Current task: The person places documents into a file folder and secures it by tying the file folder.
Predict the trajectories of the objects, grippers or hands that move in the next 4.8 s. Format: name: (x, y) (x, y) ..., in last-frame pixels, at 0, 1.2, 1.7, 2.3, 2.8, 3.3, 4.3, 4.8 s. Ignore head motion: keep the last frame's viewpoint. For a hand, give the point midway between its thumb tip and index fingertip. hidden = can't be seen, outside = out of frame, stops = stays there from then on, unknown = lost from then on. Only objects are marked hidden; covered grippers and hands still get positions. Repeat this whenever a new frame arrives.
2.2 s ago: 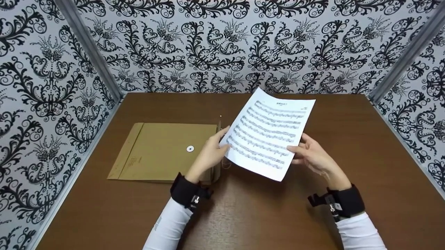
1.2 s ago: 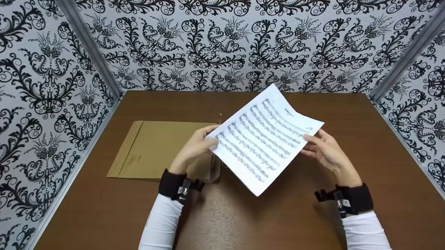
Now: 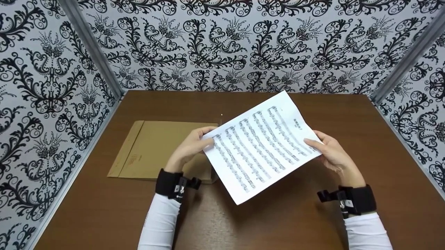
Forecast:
white sheet music papers: (262, 145) (267, 135) (264, 135) (259, 135) (258, 142) (264, 150) stops
left hand: (219, 139) (229, 139) (231, 140) (225, 137) (225, 141) (229, 145) (215, 143) (217, 150)
right hand: (305, 139) (312, 133) (308, 133) (303, 136) (302, 138) (297, 142) (292, 145) (292, 144)

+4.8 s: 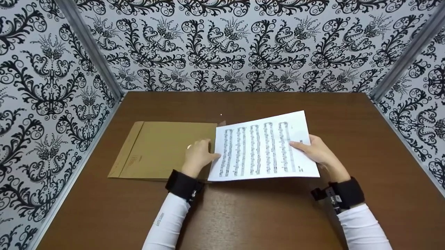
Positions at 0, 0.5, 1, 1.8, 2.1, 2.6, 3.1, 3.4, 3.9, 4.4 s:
white sheet music papers: (261, 148) (264, 151) (261, 152) (259, 147) (258, 145) (258, 143) (258, 143) (258, 143) (255, 144) (249, 146)
left hand: (216, 150) (218, 158) (218, 160) (212, 158) (211, 157) stops
right hand: (292, 142) (292, 143) (288, 141) (286, 140) (286, 137) (287, 138) (287, 140) (287, 140) (285, 141) (277, 145)

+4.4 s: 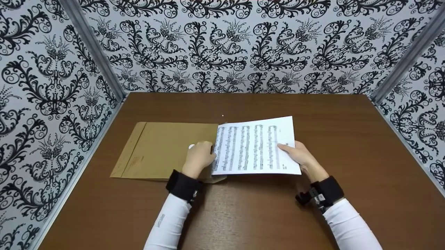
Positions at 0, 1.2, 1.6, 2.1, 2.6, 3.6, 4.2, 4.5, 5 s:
white sheet music papers: (250, 147) (240, 151) (238, 151) (235, 149) (232, 149) (231, 151) stops
right hand: (278, 146) (255, 147) (249, 146) (245, 145) (238, 145) (238, 144) (245, 146) (246, 151) (241, 155)

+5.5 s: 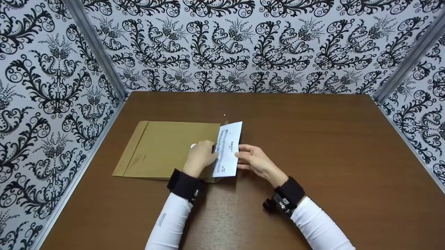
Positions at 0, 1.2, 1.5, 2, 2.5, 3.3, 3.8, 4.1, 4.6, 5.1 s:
white sheet music papers: (227, 150) (223, 149) (222, 149) (220, 149) (219, 147) (216, 147) hidden hidden hidden hidden
right hand: (236, 153) (227, 154) (225, 154) (221, 155) (220, 154) (214, 154) (212, 154) (212, 153) (214, 153) (221, 153)

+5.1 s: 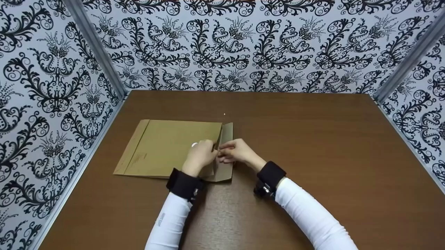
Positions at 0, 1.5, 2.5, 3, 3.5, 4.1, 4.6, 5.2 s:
left hand: (217, 151) (215, 159) (209, 160) (204, 159) (202, 158) (202, 153) (211, 143) (215, 139)
right hand: (221, 152) (230, 163) (221, 170) (216, 177) stops

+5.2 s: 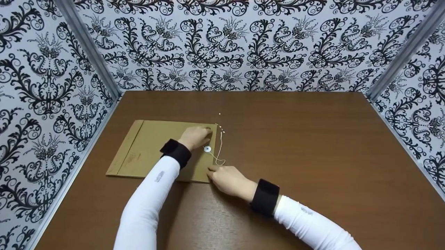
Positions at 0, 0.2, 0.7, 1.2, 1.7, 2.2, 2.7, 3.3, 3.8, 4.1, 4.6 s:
brown string-tie file folder: (165, 150) (165, 150) (165, 152) (172, 160) (188, 172) (209, 182) (230, 184) (247, 183) stops
left hand: (210, 138) (211, 138) (213, 137) (213, 138) (215, 140) (219, 143) (223, 148) (228, 152) unknown
right hand: (214, 179) (214, 180) (214, 179) (227, 179) (242, 172) (256, 162) (263, 152) (268, 144) (271, 143) (269, 147) (263, 154)

